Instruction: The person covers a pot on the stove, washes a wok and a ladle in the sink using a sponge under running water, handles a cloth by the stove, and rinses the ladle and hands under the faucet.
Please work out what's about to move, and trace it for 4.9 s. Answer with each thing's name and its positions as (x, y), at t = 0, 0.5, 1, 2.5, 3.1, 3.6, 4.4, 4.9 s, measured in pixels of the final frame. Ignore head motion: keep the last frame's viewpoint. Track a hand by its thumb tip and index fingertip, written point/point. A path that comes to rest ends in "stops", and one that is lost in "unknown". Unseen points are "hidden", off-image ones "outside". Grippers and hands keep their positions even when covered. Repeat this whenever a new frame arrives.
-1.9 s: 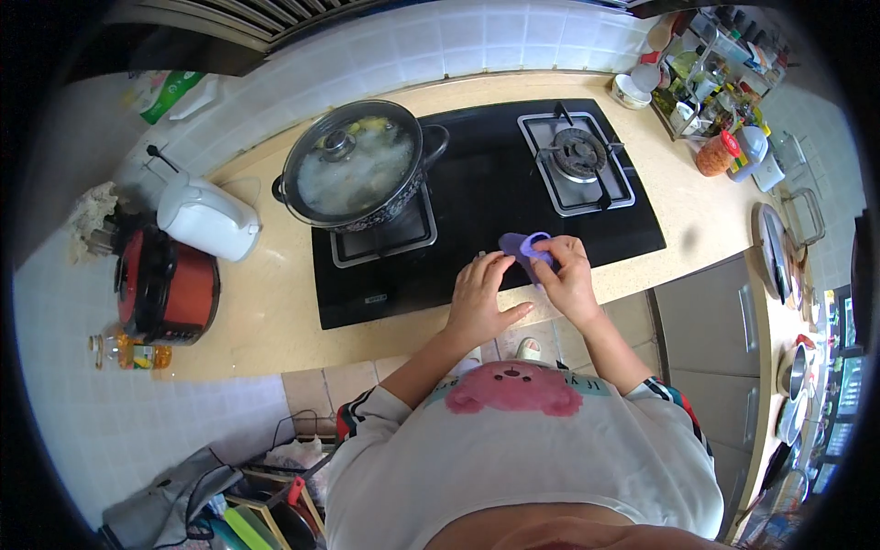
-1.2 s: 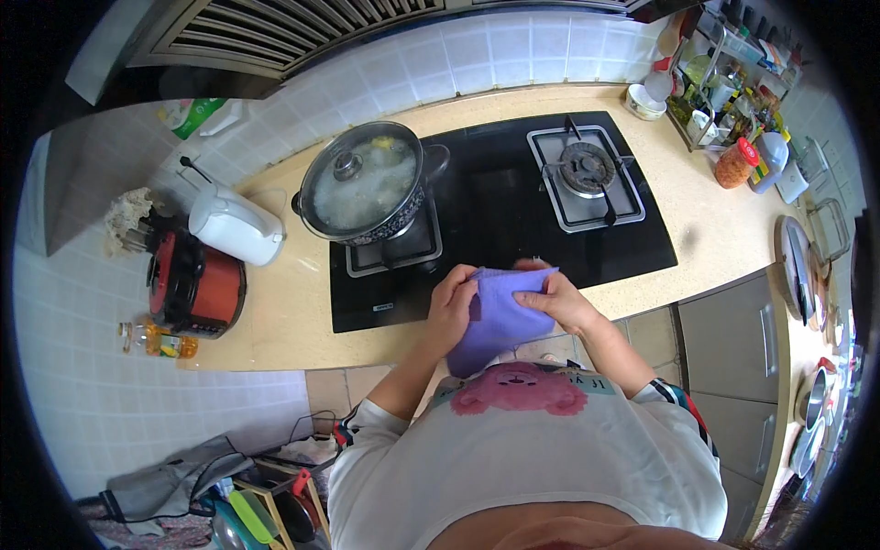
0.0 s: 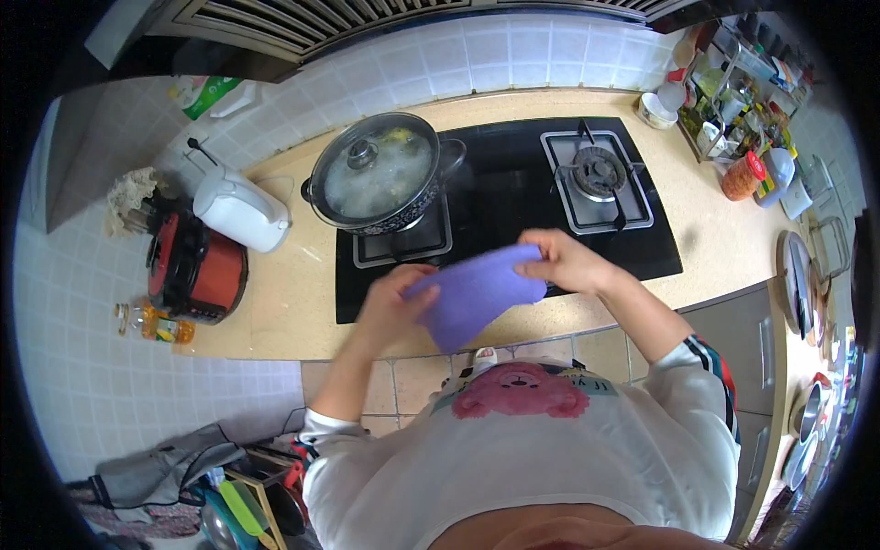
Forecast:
purple cloth: (476, 293) (360, 154) (380, 147) (364, 160) (367, 158) (369, 160) (324, 141) (484, 235)
left hand: (436, 290)/(429, 283) (322, 141)/(315, 135) (378, 143)/(354, 142) (363, 156)/(354, 145) (366, 153)/(358, 143) (368, 147)/(354, 139) (310, 128)/(309, 125) (482, 238)/(483, 216)
right hand: (517, 273)/(519, 266) (519, 183)/(516, 174) (652, 319)/(648, 318) (649, 349)/(644, 352) (645, 349)/(640, 351) (646, 353)/(642, 356) (634, 349)/(629, 351) (610, 353)/(608, 354)

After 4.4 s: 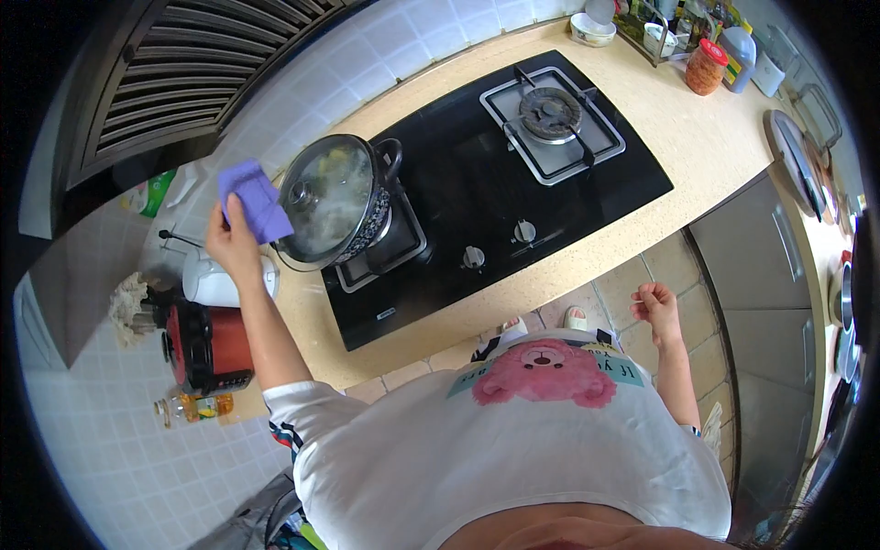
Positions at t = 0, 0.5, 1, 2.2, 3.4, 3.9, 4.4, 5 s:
purple cloth: (256, 202) (450, 222) (482, 191) hidden hidden hidden hidden hidden
left hand: (238, 198)/(238, 193) (448, 226)/(442, 204) (496, 202)/(499, 181) (752, 418)/(754, 417) (793, 500)/(793, 502) unknown
right hand: (643, 288)/(639, 290) (619, 299)/(617, 301) (621, 336)/(618, 338) (703, 454)/(704, 451) (708, 526)/(703, 526) (760, 525)/(759, 525) unknown

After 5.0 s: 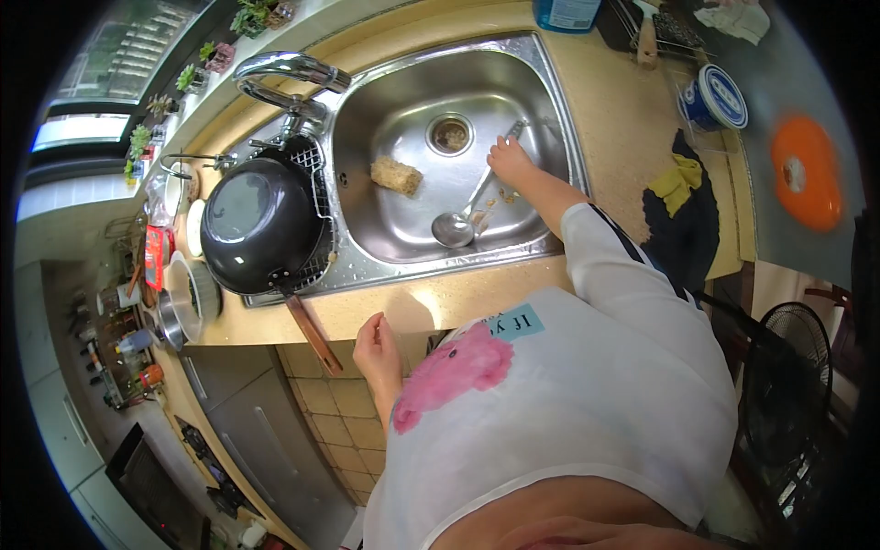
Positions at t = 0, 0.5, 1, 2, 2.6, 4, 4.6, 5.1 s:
steel ladle: (477, 192) (452, 204) (423, 195) (458, 195) (440, 204) (466, 198) (444, 219) (438, 142)
tan loofah sponge: (396, 175) (396, 175) (396, 175) (407, 178) (435, 111) (423, 145) (402, 136) (414, 125)
left hand: (382, 321)/(379, 315) (280, 175)/(278, 162) (274, 152)/(274, 151) (407, 163)/(401, 157) (436, 120)/(440, 115) (440, 150)/(424, 137) (426, 129)/(411, 132) (427, 111)/(432, 113)
right hand: (499, 166)/(496, 161) (497, 212)/(508, 217) (457, 220)/(462, 239) (469, 227)/(472, 231) (445, 230)/(450, 238) (475, 238)/(476, 233) (454, 267)/(457, 257) (445, 194)/(452, 194)

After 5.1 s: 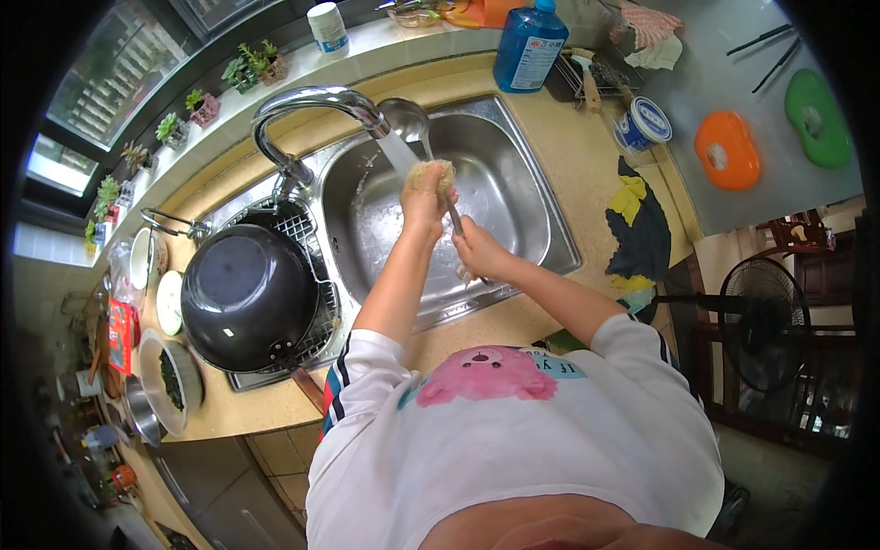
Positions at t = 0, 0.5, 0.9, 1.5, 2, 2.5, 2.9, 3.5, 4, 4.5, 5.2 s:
steel ladle: (445, 192) (406, 151) (431, 145) (455, 216) (452, 244) (447, 256) (453, 243) (451, 236) (449, 214) (471, 234) (466, 245)
tan loofah sponge: (429, 176) (385, 181) (395, 217) (387, 286) stops
left hand: (435, 165)/(435, 168) (397, 181)/(393, 173) (405, 218)/(400, 212) (406, 223)/(399, 218) (406, 206)/(396, 209) (393, 221)/(390, 215) (397, 208)/(394, 203) (385, 212)/(401, 216) (434, 179)/(427, 182) (377, 200)/(386, 200) (437, 209)/(429, 205)
right hand: (453, 240)/(459, 240) (399, 131)/(381, 152) (458, 75)/(442, 96) (416, 192)/(411, 197) (426, 222)/(426, 224) (432, 249)/(425, 256) (440, 237)/(424, 244) (444, 236)/(444, 230) (481, 237)/(466, 216) (450, 228)/(447, 210) (459, 245)/(451, 248)

